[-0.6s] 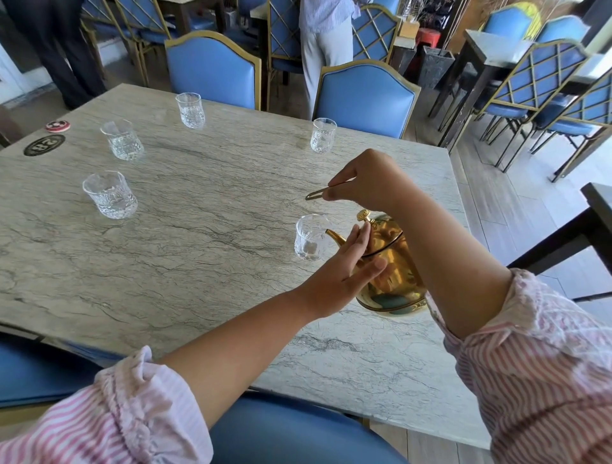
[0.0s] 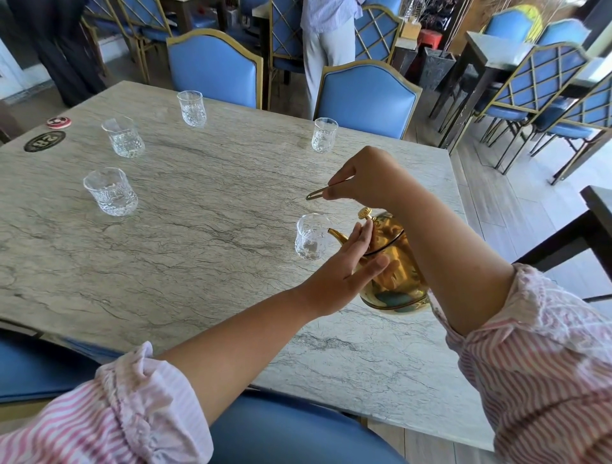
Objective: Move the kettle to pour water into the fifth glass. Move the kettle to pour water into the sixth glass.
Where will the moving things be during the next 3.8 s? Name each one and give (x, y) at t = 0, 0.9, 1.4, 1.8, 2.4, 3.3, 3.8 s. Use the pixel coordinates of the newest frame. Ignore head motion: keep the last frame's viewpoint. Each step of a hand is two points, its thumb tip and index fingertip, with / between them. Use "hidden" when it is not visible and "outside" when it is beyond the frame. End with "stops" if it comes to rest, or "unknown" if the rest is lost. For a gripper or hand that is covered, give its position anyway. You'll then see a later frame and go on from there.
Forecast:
gold metal kettle: (393, 269) (398, 276) (426, 297) (561, 330) (595, 287) (489, 139) (456, 119)
left hand: (390, 254)/(370, 217) (393, 266)/(377, 224) (424, 294)/(417, 247) (539, 338)/(526, 275) (586, 294)/(554, 246) (491, 141)/(457, 126) (456, 115)/(428, 109)
right hand: (320, 192)/(327, 184) (332, 193)/(338, 186) (411, 213)/(438, 237) (561, 246)/outside (596, 218)/outside (478, 103)/(491, 105) (443, 88)/(448, 89)

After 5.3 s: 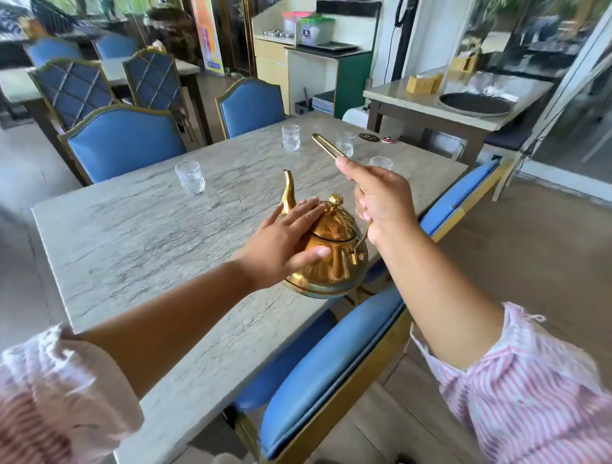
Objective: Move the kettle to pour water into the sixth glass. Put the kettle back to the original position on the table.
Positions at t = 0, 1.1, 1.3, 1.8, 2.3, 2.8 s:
gold metal kettle: (327, 251) (350, 178) (333, 168) (312, 160) stops
left hand: (330, 248)/(325, 201) (361, 178)/(335, 156) (347, 172)/(318, 152) (325, 167)/(297, 145) (325, 175)/(296, 154) (323, 181)/(298, 154)
right hand: (337, 158)/(348, 181) (331, 131)/(340, 137) (315, 130)/(325, 134) (296, 130)/(302, 131) (295, 135)/(294, 141) (295, 135)/(296, 144)

